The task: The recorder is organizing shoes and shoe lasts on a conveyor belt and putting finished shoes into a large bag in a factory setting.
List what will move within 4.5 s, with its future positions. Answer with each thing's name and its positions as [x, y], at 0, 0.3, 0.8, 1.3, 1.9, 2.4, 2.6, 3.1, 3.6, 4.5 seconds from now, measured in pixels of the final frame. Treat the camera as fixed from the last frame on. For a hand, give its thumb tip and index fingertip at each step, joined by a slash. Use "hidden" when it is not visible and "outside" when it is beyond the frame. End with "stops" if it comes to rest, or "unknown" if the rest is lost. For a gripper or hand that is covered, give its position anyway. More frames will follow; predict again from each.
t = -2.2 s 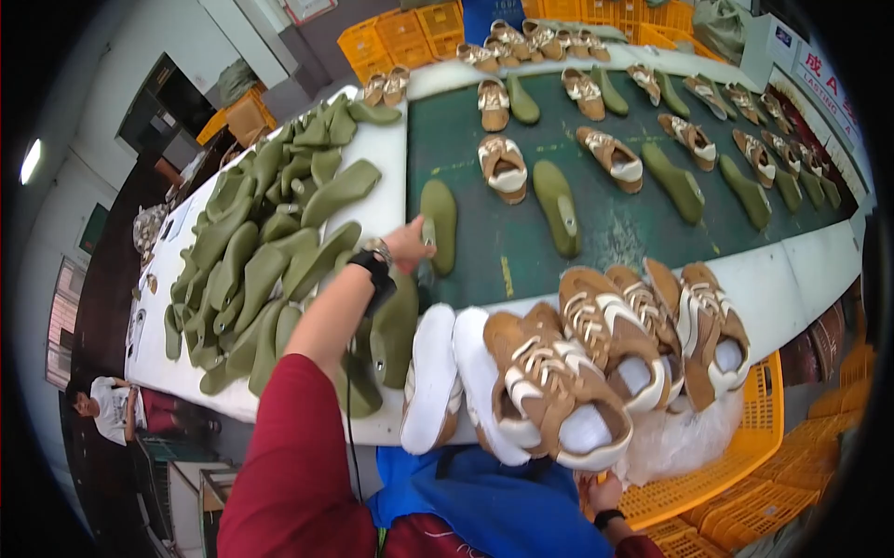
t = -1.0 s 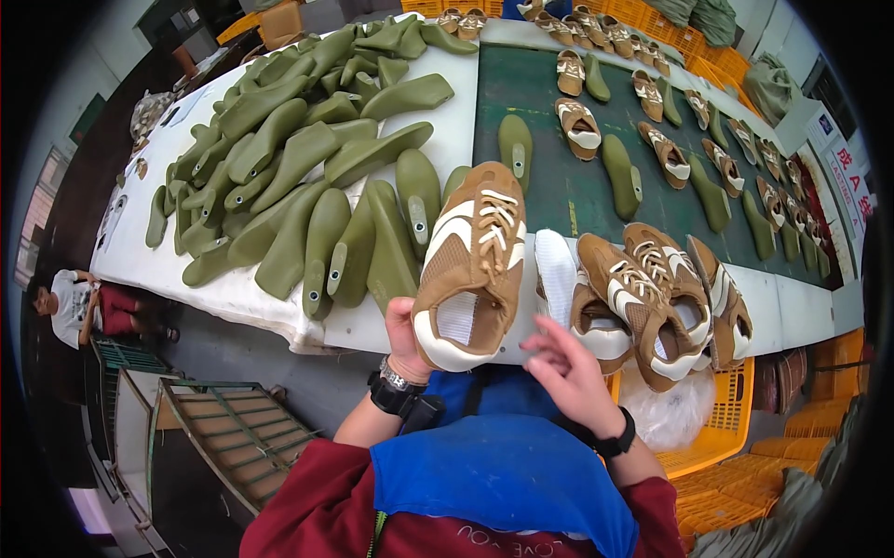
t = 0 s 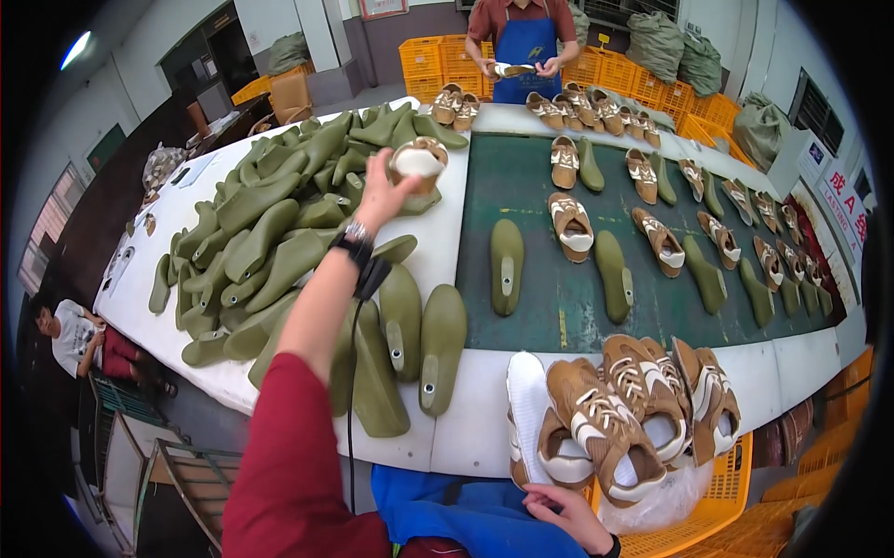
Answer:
brown and white sneaker: [603, 427] [603, 427] [603, 427] [605, 425] [560, 413] [532, 384] [503, 382] [554, 399] [562, 397] [488, 228]
left hand: [415, 180]/[388, 153] [455, 253]/[448, 223] [530, 428]/[550, 391] [513, 455]/[523, 427] [483, 347]/[473, 289] [495, 439]/[495, 378] [484, 444]/[500, 392] [508, 465]/[504, 395] [493, 491]/[491, 467] [482, 252]/[468, 236]
right hand: [527, 511]/[523, 492] [535, 506]/[532, 490] [618, 485]/[637, 464] [619, 497]/[639, 464] [647, 453]/[628, 432] [507, 476]/[531, 463] [487, 480]/[503, 462] [574, 432]/[585, 402] [583, 435]/[590, 407] [574, 507]/[588, 501]

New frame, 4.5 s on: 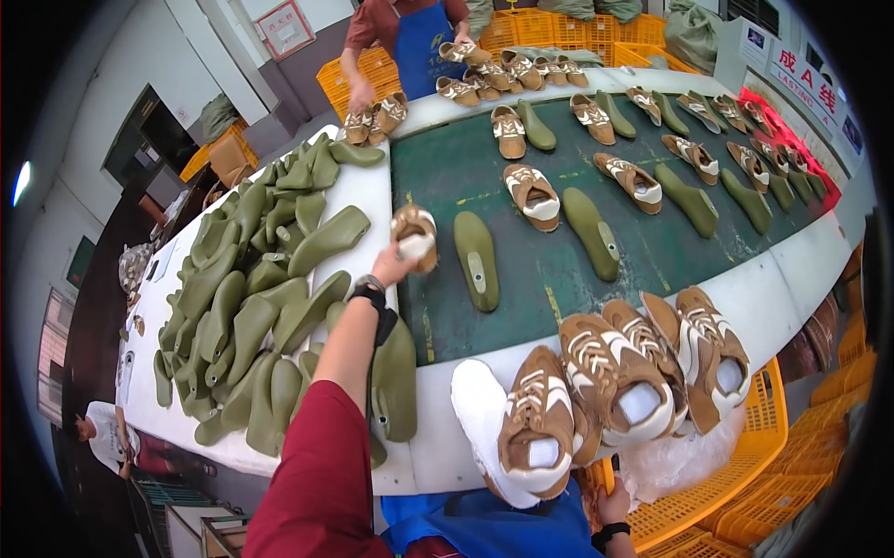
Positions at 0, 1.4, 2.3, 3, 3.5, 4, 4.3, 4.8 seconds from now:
brown and white sneaker: [413, 237] [406, 270] stops
brown and white sneaker: [485, 425] [485, 425] [485, 425] [440, 431] [395, 430] [441, 431] [438, 436] [431, 474]
brown and white sneaker: [536, 421] [536, 421] [536, 421] [536, 421] [512, 406] [507, 399] stops
left hand: [420, 262]/[404, 249] [398, 400]/[384, 370] [409, 420]/[391, 390] [427, 448]/[426, 419] [383, 450]/[373, 418] [438, 451]/[440, 412] [444, 474]/[421, 431] [392, 459]/[408, 450]
right hand: [596, 488]/[611, 477] [608, 476]/[616, 476] [606, 475]/[617, 472] [538, 511]/[540, 495] [513, 468]/[512, 455] [466, 461]/[479, 441] [467, 459]/[483, 443] [450, 480]/[460, 467]

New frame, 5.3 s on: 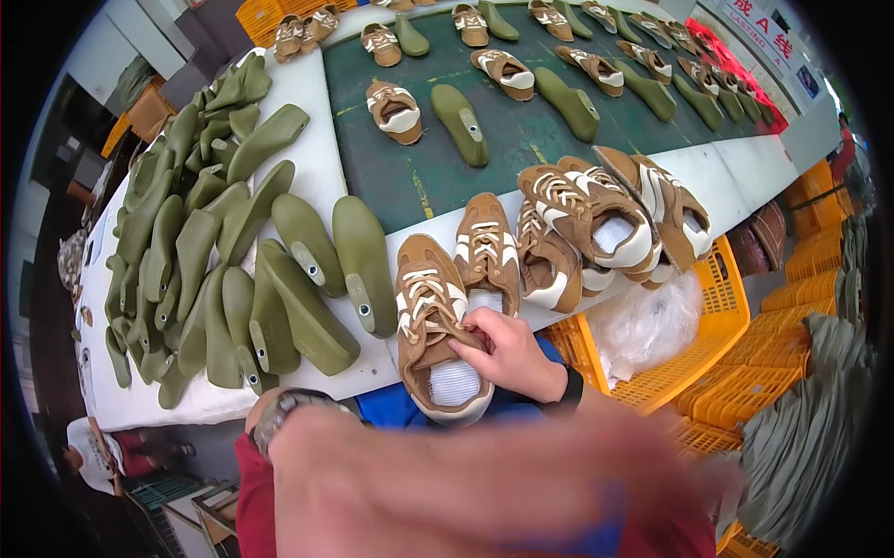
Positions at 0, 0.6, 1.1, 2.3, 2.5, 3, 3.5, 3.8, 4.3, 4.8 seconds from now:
brown and white sneaker: [436, 328] [435, 336] [439, 265] [486, 230] [439, 249] [419, 286] [413, 190] [400, 240] [399, 266] [395, 282]
bunch of brown and white sneakers: [304, 32] [304, 32] [304, 32] [304, 32] [304, 32] [201, 215] [226, 202] [222, 199] [229, 189] [230, 194]
right hand: [454, 345]/[470, 331] [451, 353]/[465, 337] [469, 310]/[482, 295] [515, 326]/[519, 279] [474, 330]/[474, 302] [449, 337]/[452, 314] [440, 224]/[454, 198] [418, 278]/[432, 247] [409, 337]/[415, 315] [259, 154]/[295, 164]

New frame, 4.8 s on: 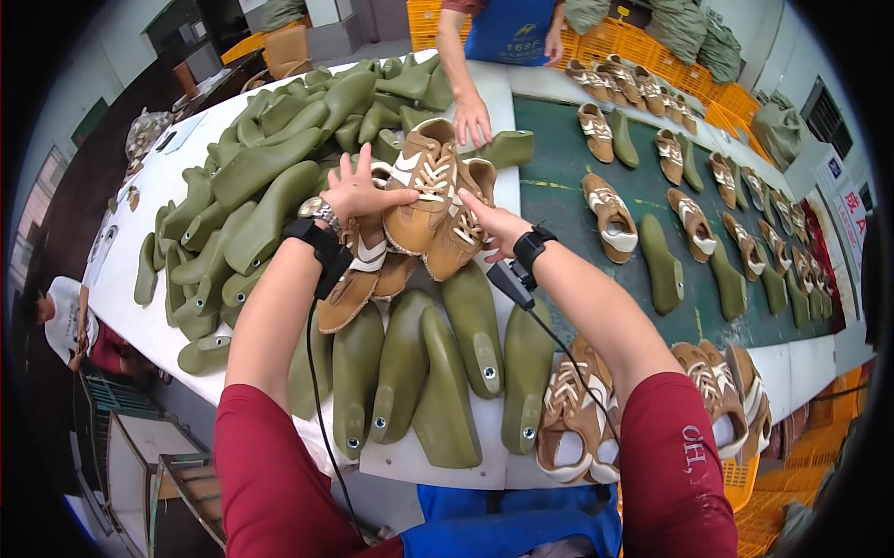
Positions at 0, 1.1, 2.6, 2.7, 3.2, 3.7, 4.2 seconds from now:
bunch of brown and white sneakers: [408, 216] [489, 153] [716, 490] [713, 491] [701, 492] [694, 482] [738, 505]
left hand: [409, 205]/[365, 142] [454, 182]/[432, 106] [642, 473]/[674, 432] [632, 487]/[663, 447] [646, 451]/[682, 402] [614, 416]/[627, 360] [638, 455]/[653, 407]
right hand: [459, 190]/[471, 214] [572, 181]/[560, 113] [674, 521]/[687, 479] [697, 510]/[709, 473] [659, 500]/[674, 456] [707, 488]/[716, 474] [630, 515]/[655, 480]

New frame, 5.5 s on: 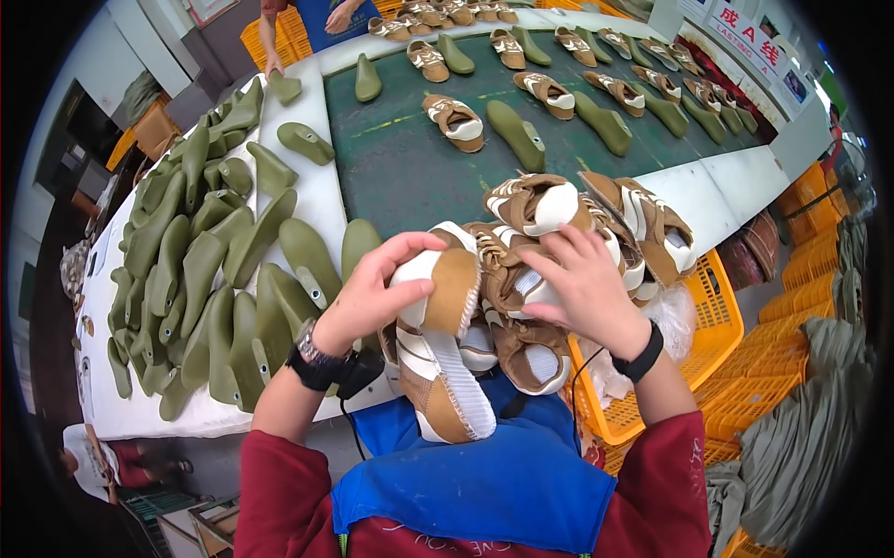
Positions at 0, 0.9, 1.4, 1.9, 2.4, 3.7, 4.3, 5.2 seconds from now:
bunch of brown and white sneakers: [450, 324] [443, 322] [457, 315] [445, 310] [435, 325] [442, 293] stops
orange plastic crate: [664, 342] [664, 342] [664, 342] [664, 342] [664, 342] [640, 334] [639, 322] [639, 322]
left hand: [434, 289]/[445, 245] [423, 358]/[431, 303] [404, 370]/[402, 324] [399, 390]/[386, 340] [385, 399]/[376, 357] [316, 327]/[315, 291] [289, 232]/[306, 198] [571, 374]/[587, 322]
right hand: [538, 301]/[535, 258] [660, 223]/[659, 188] [635, 292]/[637, 266] [499, 413]/[479, 373] [459, 436]/[428, 387] [586, 414]/[599, 404] [527, 470]/[557, 468] [804, 440]/[811, 433]

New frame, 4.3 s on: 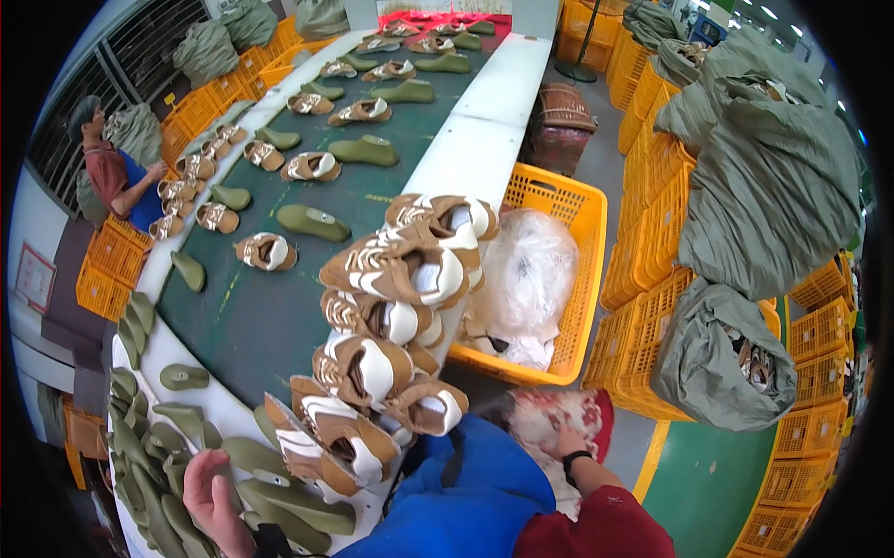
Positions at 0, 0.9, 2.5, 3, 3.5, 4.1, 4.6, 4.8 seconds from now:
brown and white sneaker: hidden hidden [772, 106] [782, 82] [817, 103] [813, 96] [806, 106] [810, 112]
left hand: [215, 475]/[205, 449] [372, 459]/[359, 420] [626, 267]/[623, 246] [602, 271]/[600, 255] [654, 144]/[652, 134] [748, 90]/[751, 79] [764, 104]/[767, 94] [753, 109]/[766, 97]
right hand: [540, 448]/[563, 425] [735, 218]/[737, 205] [759, 126]/[769, 128] [785, 85]/[791, 88] [819, 94]/[821, 98] [814, 93]/[820, 97] [812, 113]/[819, 115] [814, 118]/[823, 122]

